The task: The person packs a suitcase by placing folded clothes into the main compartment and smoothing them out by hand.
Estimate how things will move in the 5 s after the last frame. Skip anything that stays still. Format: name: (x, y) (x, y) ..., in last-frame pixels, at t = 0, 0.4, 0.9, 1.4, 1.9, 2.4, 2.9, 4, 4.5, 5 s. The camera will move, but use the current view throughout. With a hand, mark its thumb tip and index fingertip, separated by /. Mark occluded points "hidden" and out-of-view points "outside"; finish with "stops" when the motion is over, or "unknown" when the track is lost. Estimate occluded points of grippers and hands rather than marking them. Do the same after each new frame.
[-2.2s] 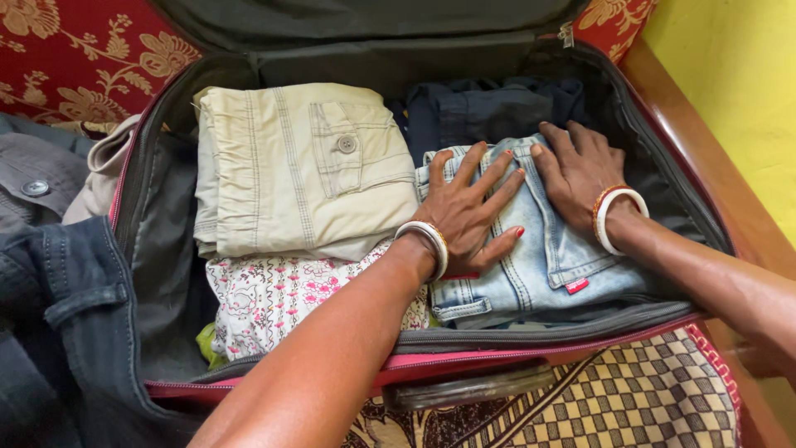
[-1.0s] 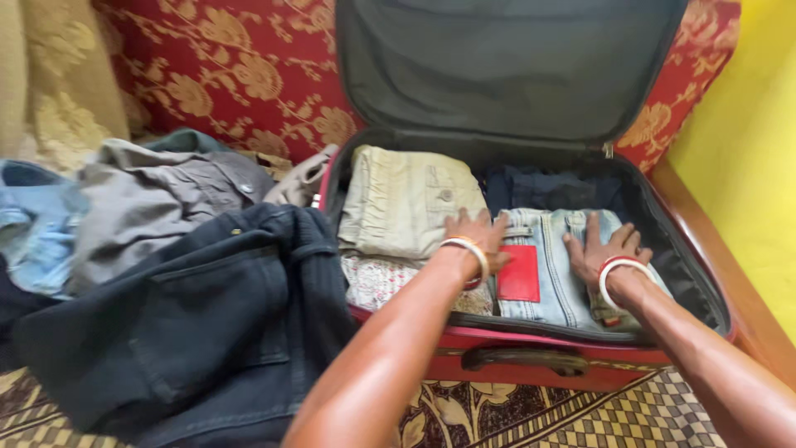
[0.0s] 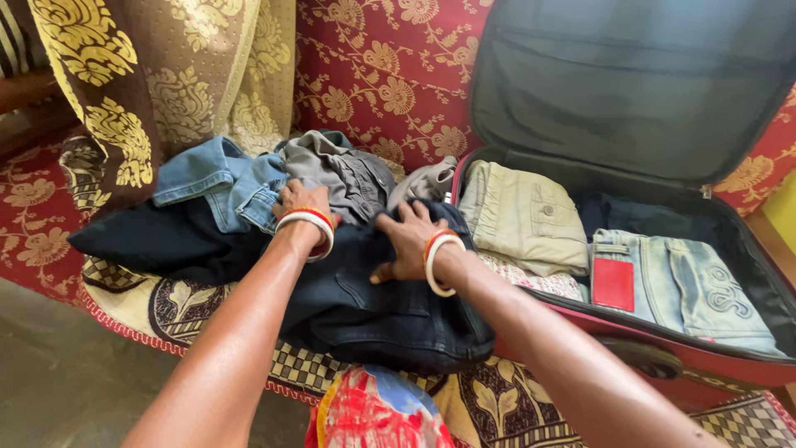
grey cargo trousers: (338, 177) (337, 167) (441, 129) (653, 115) (588, 221) (584, 220) (600, 207) (542, 217) stops
dark navy jeans: (379, 292) (382, 283) (398, 291) stops
left hand: (338, 216)/(322, 195) (325, 164)/(337, 156) (513, 44)/(528, 22) (528, 125)/(492, 104) (572, 269)/(550, 207) (517, 215)/(514, 203) (470, 102)/(460, 70) (594, 260)/(580, 241) (562, 222)/(551, 220) (561, 240)/(549, 230)
right hand: (380, 284)/(377, 224) (409, 214)/(417, 204) (485, 113)/(483, 111) outside (624, 264)/(665, 237) (642, 282)/(660, 237) outside (666, 215)/(668, 210) (653, 270)/(687, 240) (651, 257)/(685, 242)

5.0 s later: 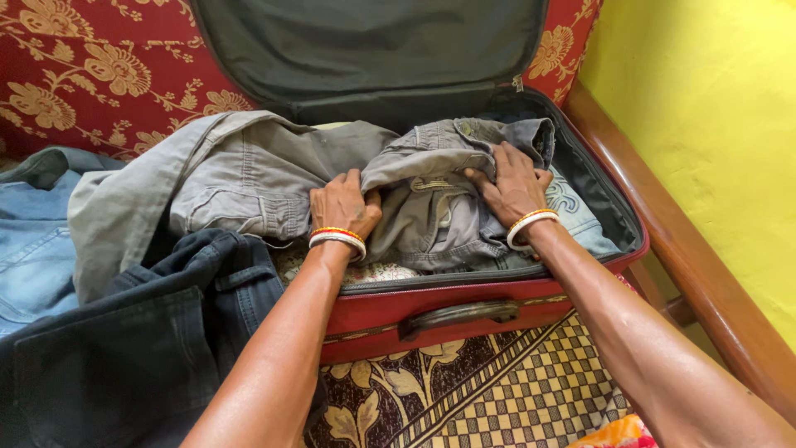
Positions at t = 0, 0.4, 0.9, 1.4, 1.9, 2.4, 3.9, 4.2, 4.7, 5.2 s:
grey cargo trousers: (342, 168) (339, 164) (335, 163) (326, 182) (386, 183) (383, 169) (327, 185) (327, 184) (376, 196) (376, 195)
left hand: (372, 191)/(359, 184) (378, 195)/(361, 182) (379, 193)/(361, 181) (453, 185)/(421, 83) (354, 30)/(329, 19) outside (371, 159)/(355, 177) (361, 151)/(346, 166) (340, 89)/(328, 59) (381, 86)/(373, 61)
right hand: (469, 175)/(497, 146) (468, 175)/(497, 146) (467, 175)/(496, 148) (465, 117)/(470, 115) (481, 155)/(518, 156) (531, 197)/(514, 174) (496, 208)/(494, 201) (512, 207)/(524, 203) (581, 227)/(562, 219) (560, 192)/(559, 184)

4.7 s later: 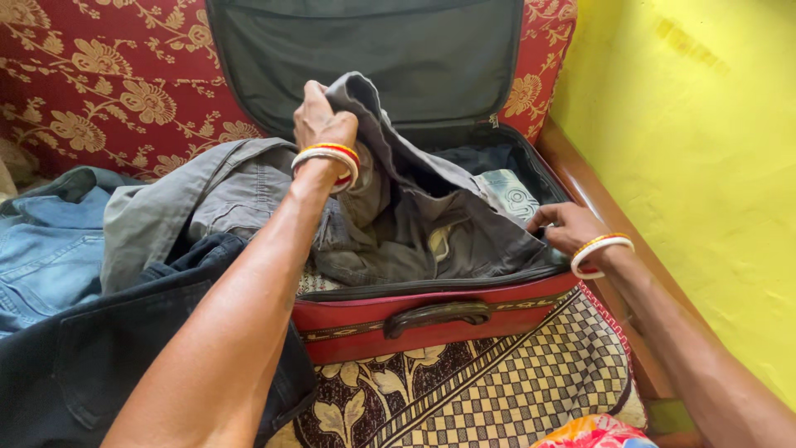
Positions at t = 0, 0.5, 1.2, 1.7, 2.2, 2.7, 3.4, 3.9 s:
grey cargo trousers: (367, 205) (367, 205) (396, 179) (353, 192) (331, 188) (351, 186) (363, 203) (367, 200)
left hand: (338, 115)/(328, 91) (372, 113)/(365, 92) outside (506, 129)/(488, 114) (502, 127)/(500, 125) (419, 203)/(405, 164) (407, 256)/(396, 251) (445, 226)/(425, 184)
right hand: (543, 234)/(528, 228) (526, 204)/(527, 198) (546, 211)/(543, 215) (542, 185)/(523, 173) (512, 148)/(525, 127) (599, 144)/(597, 126) (594, 164)/(578, 182) (534, 171)/(531, 168)

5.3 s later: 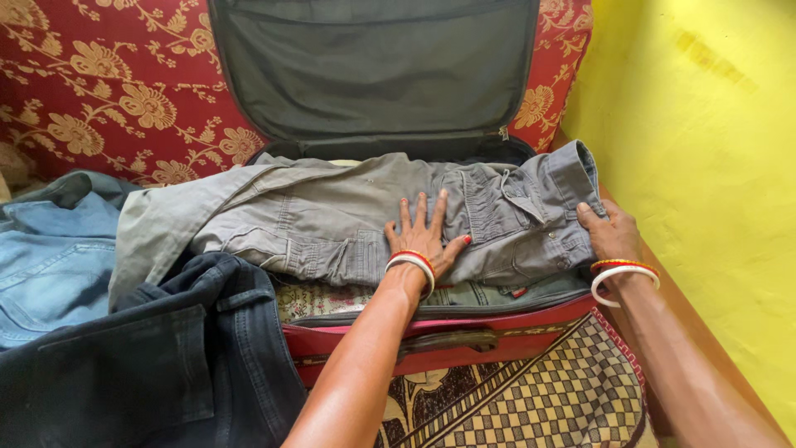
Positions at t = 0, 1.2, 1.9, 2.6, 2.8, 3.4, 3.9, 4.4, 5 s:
grey cargo trousers: (373, 218) (356, 220) (357, 224) (377, 226) (377, 225) (379, 222) (409, 229) stops
left hand: (467, 239)/(443, 191) (355, 176)/(404, 183) (347, 173)/(396, 169) (337, 175)/(366, 165) (341, 175)/(363, 168) (339, 166)/(373, 160) (386, 184)/(384, 173) (380, 210)/(383, 181) (308, 184)/(300, 165)
right hand: (580, 205)/(575, 208) (458, 157)/(452, 156) (431, 228)/(451, 193) (472, 202)/(490, 194) (474, 212)/(507, 222) (478, 212)/(497, 205) (526, 212)/(560, 197) (439, 215)/(445, 189) (441, 215)/(445, 193)

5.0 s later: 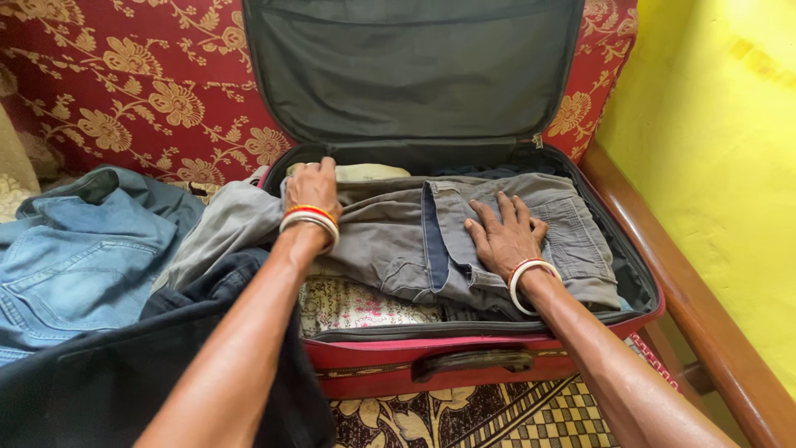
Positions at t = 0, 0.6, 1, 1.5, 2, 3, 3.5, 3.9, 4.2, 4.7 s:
grey cargo trousers: (429, 236) (427, 235) (430, 229) (428, 229) (426, 232) (451, 218) (444, 222) (483, 208) (494, 227) (466, 228)
left hand: (334, 189)/(326, 170) (342, 214)/(338, 208) (334, 166)/(328, 158) (345, 194)/(337, 164) (408, 253)/(398, 216) (377, 228)/(376, 208) (286, 200)/(284, 188) (424, 110)/(421, 104) (426, 223)/(395, 198) (341, 155)/(344, 160)
right hand: (469, 226)/(473, 203) (468, 225)/(473, 203) (468, 223)/(472, 202) (469, 222)/(473, 201) (471, 220)/(475, 200) (597, 210)/(619, 202) (467, 231)/(481, 195) (450, 258)/(453, 219) (458, 250)/(460, 218) (453, 244)/(456, 220)

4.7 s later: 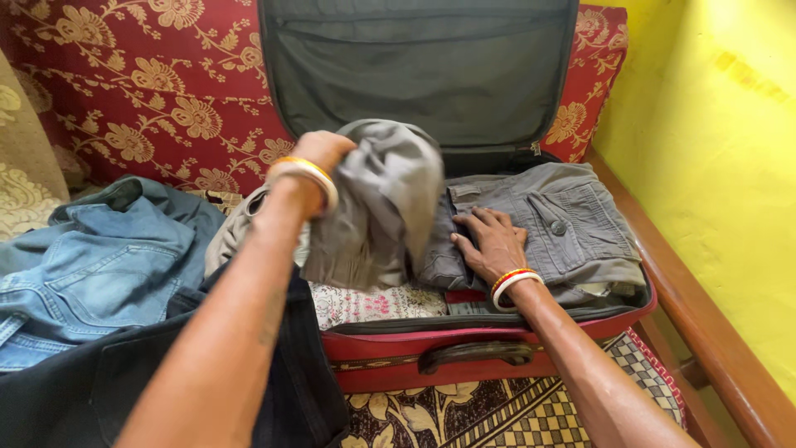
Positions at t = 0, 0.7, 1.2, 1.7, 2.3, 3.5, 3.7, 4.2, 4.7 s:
grey cargo trousers: (466, 224) (477, 220) (490, 216) (488, 211) (478, 209) (489, 199) (496, 198) (468, 211) (442, 218)
left hand: (349, 157)/(351, 162) (387, 144)/(396, 132) (392, 121)/(388, 130) (471, 185)/(451, 166) (488, 172)/(458, 123) (358, 147)/(353, 138) (408, 135)/(389, 104) (435, 114)/(400, 67) (159, 72)/(160, 87)
right hand: (454, 240)/(457, 218) (458, 229)/(460, 213) (465, 232)/(471, 191) (484, 196)/(473, 179) (488, 125)/(467, 132) (554, 152)/(534, 144) (547, 118)/(526, 109) (465, 54)/(455, 52) (379, 246)/(383, 199)

